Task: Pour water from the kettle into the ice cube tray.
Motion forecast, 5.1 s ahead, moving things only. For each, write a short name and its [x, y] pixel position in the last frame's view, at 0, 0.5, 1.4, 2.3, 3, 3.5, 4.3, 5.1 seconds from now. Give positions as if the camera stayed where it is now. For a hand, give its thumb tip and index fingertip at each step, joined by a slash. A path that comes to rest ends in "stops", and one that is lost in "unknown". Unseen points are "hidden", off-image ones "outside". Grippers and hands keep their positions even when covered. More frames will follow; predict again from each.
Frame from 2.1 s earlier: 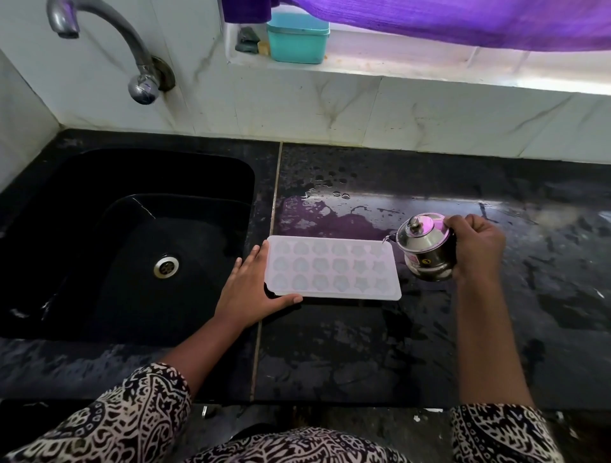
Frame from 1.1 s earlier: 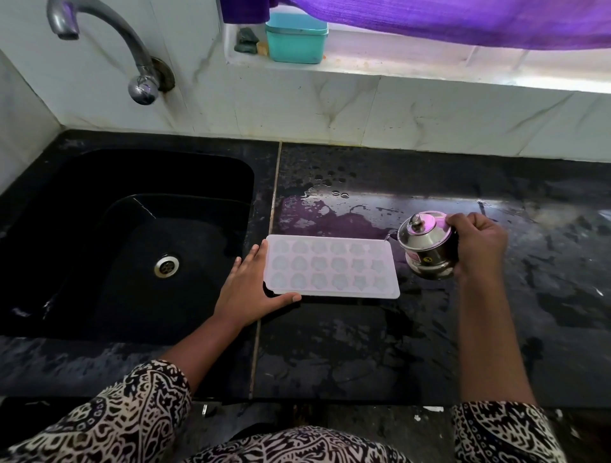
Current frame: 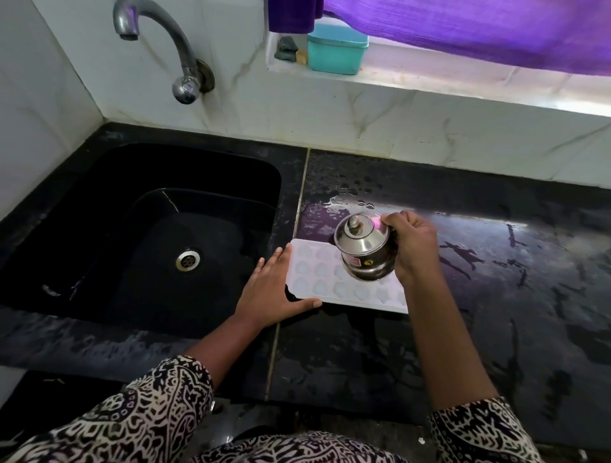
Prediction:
small steel kettle with lid: [365, 246] [349, 245] [348, 248] [345, 250] [345, 250] [353, 248] [354, 253] [373, 251]
right hand: [382, 217]/[395, 227] [364, 217]/[377, 227] [357, 219]/[365, 227] [354, 221]/[361, 229] [355, 222]/[365, 232] [369, 219]/[381, 228] [366, 223]/[379, 234] [390, 222]/[402, 232]

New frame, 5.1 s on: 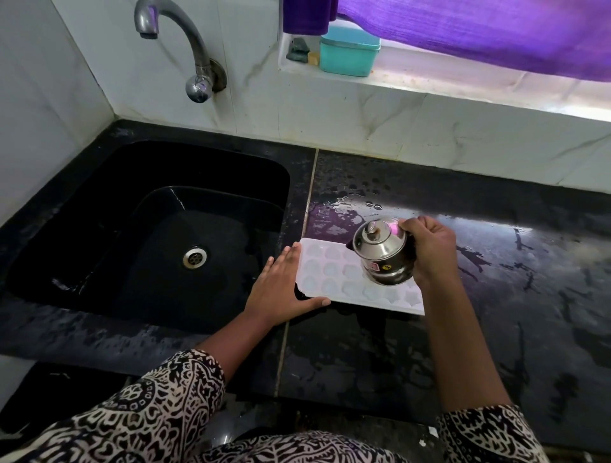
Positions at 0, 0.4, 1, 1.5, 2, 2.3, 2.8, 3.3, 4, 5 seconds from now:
small steel kettle with lid: [384, 251] [379, 253] [380, 255] [381, 254] [379, 254] [380, 255] [391, 256] [398, 264] stops
right hand: [400, 223]/[413, 233] [392, 225]/[404, 238] [390, 227]/[404, 238] [392, 226]/[403, 238] [390, 227]/[403, 239] [392, 228]/[406, 239] [411, 229]/[420, 240] [414, 234]/[425, 247] [412, 235]/[418, 245] [413, 234]/[416, 244]

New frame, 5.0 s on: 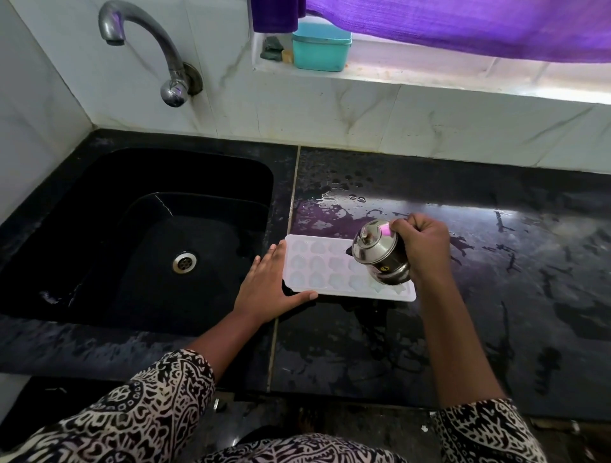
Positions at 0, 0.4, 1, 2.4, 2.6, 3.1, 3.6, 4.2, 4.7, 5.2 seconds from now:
small steel kettle with lid: [381, 251] [387, 248] [399, 253] [405, 253] [406, 253] [406, 252] [411, 249] [426, 256] stops
right hand: [393, 223]/[396, 232] [402, 220]/[413, 230] [417, 221]/[429, 234] [419, 222]/[428, 235] [420, 223]/[427, 234] [421, 222]/[431, 233] [430, 220]/[443, 230] [444, 227]/[459, 240] [439, 229]/[451, 242] [442, 229]/[452, 241]

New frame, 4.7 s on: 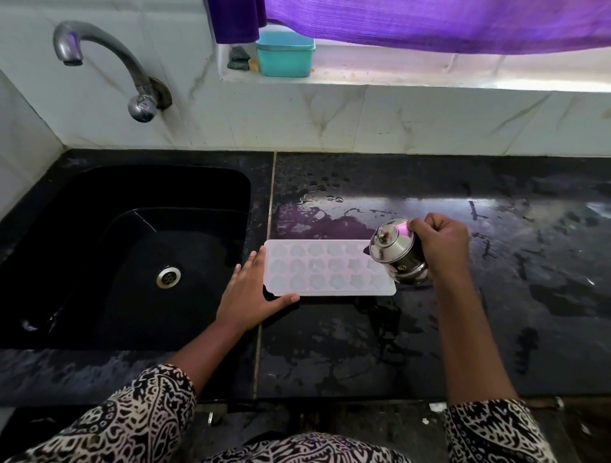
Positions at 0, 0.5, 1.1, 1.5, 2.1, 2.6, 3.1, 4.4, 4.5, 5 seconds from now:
small steel kettle with lid: [398, 251] [400, 250] [401, 250] [407, 246] [423, 254] stops
right hand: [410, 223]/[421, 233] [412, 222]/[422, 232] [413, 221]/[425, 232] [425, 218]/[442, 230] [442, 226]/[457, 241] [440, 222]/[449, 236] [442, 222]/[449, 235] [445, 226]/[459, 240] [446, 226]/[460, 240] [445, 226]/[455, 239]

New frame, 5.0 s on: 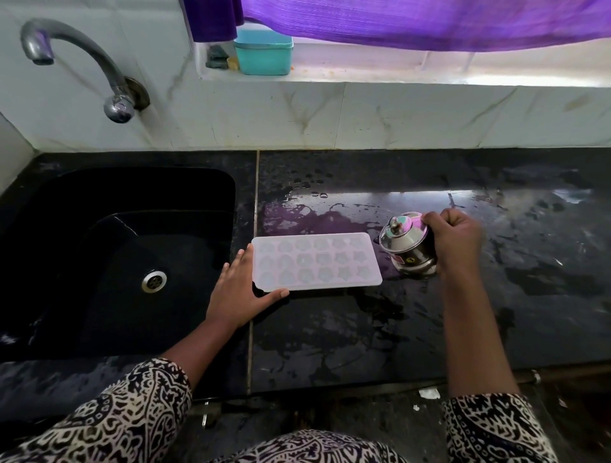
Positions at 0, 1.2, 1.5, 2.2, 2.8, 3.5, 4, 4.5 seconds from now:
small steel kettle with lid: [409, 242] [317, 242] [300, 244] [299, 250] [300, 249] [300, 251] [306, 253] [301, 256]
right hand: [425, 215]/[435, 226] [327, 212]/[342, 222] [305, 217]/[320, 225] [303, 222]/[319, 229] [304, 221]/[315, 230] [304, 223]/[321, 235] [319, 222]/[330, 234] [309, 227]/[319, 238]

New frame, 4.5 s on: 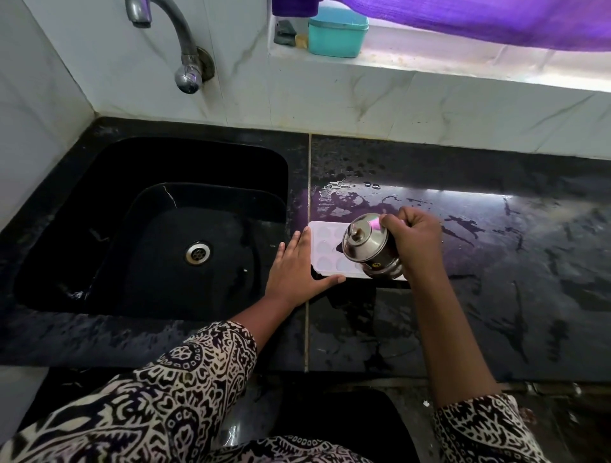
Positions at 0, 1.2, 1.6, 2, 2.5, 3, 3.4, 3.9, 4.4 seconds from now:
small steel kettle with lid: [371, 245] [392, 250] [390, 249] [391, 250] [392, 250] [401, 249] [413, 252] stops
right hand: [382, 217]/[394, 229] [404, 222]/[415, 233] [401, 220]/[412, 232] [404, 221]/[415, 235] [404, 220]/[415, 234] [418, 222]/[433, 235] [431, 225]/[447, 238] [427, 222]/[440, 238] [428, 220]/[441, 235]

